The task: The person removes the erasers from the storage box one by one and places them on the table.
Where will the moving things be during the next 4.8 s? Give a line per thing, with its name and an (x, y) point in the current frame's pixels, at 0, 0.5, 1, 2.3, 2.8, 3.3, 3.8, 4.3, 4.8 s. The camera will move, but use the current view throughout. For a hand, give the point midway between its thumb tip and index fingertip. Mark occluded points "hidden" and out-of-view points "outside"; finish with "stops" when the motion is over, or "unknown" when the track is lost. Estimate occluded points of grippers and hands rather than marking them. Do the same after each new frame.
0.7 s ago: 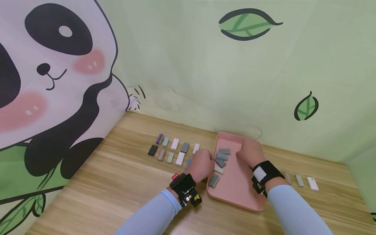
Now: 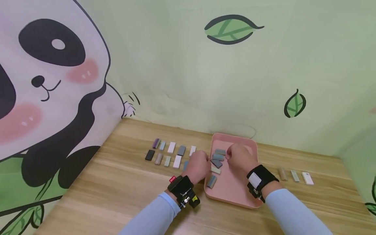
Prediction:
pink eraser: (227, 156) (240, 149) (287, 151) (318, 177) (319, 180) (321, 182) stops
black eraser: (249, 163) (249, 163) (249, 163) (249, 163) (249, 163) hidden hidden hidden (237, 167)
right hand: (223, 154) (232, 146) (274, 146) (307, 171) (268, 147) (232, 151) (237, 160) (232, 161) (231, 164)

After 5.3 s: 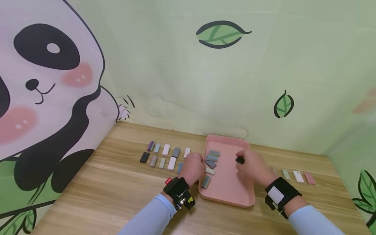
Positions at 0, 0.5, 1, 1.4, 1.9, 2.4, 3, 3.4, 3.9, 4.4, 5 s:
black eraser: (240, 160) (277, 151) (317, 163) (321, 175) (318, 176) (319, 179) (320, 182) stops
right hand: (230, 156) (264, 147) (301, 159) (307, 170) (306, 172) (299, 165) (226, 144) (211, 146) (208, 150) (210, 151) (214, 155)

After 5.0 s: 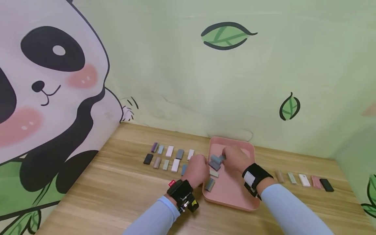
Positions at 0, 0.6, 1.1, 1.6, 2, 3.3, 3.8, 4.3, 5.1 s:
gray-green eraser: (222, 158) (228, 156) (253, 152) (292, 158) (331, 177) hidden (335, 201) stops
right hand: (218, 157) (222, 152) (242, 149) (279, 154) (318, 177) unknown

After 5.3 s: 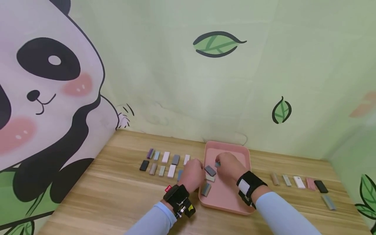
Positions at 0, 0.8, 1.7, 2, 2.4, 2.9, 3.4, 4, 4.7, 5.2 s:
blue eraser: (217, 164) (228, 161) (315, 177) (322, 190) (317, 192) (315, 193) (316, 196) (317, 200) stops
right hand: (212, 161) (220, 157) (299, 171) (308, 183) (304, 186) (303, 187) (298, 181) (221, 156) (205, 163) (204, 163)

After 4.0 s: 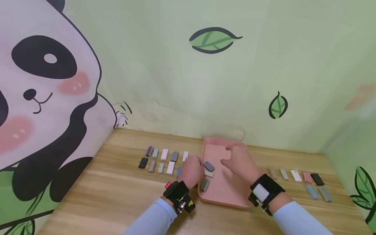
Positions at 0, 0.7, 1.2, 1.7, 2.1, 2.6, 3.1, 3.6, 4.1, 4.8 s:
dark gray eraser: (209, 166) (207, 165) (207, 165) (207, 165) (215, 167) (241, 160) (283, 170) (300, 192) stops
right hand: (219, 152) (204, 160) (203, 159) (203, 161) (210, 163) (232, 157) (272, 169) (287, 182) stops

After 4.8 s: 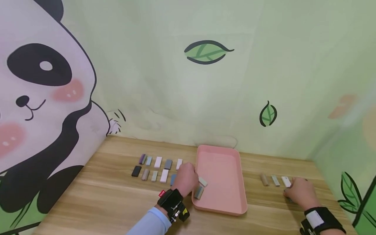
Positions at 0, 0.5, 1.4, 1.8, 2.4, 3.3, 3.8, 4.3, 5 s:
pale beige eraser: (203, 181) (203, 181) (203, 181) (199, 176) (202, 175) (205, 175) (236, 166) (271, 170) (277, 187)
right hand: (277, 186) (273, 181) (200, 168) (194, 174) (194, 171) (203, 171) (230, 165) (262, 169) (271, 186)

